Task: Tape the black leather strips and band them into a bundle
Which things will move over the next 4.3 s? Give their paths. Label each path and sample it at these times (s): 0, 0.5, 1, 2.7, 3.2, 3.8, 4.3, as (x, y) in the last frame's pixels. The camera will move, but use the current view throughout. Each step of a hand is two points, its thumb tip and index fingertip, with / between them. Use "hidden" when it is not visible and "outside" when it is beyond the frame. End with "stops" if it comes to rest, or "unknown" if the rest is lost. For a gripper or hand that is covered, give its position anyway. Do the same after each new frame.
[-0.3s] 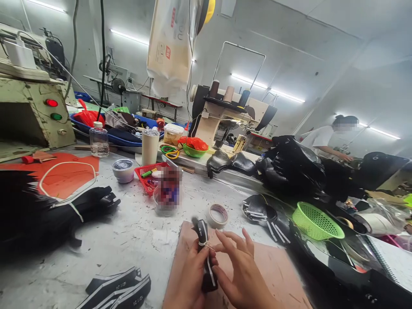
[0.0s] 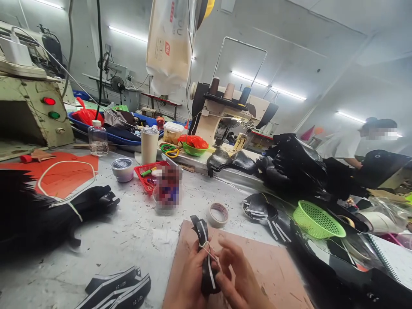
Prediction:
bundle of black leather strips with white stripes: (206, 256) (210, 254) (217, 240) (149, 204) stops
thin pale rubber band: (207, 247) (210, 246) (223, 243) hidden hidden hidden hidden
left hand: (213, 242)/(208, 239) (216, 246)/(214, 232) (224, 254)/(224, 234) (155, 209)/(142, 207) outside outside outside/(93, 284)
right hand: (220, 270)/(220, 241) (234, 240)/(232, 222) (220, 248)/(225, 239) outside outside outside outside

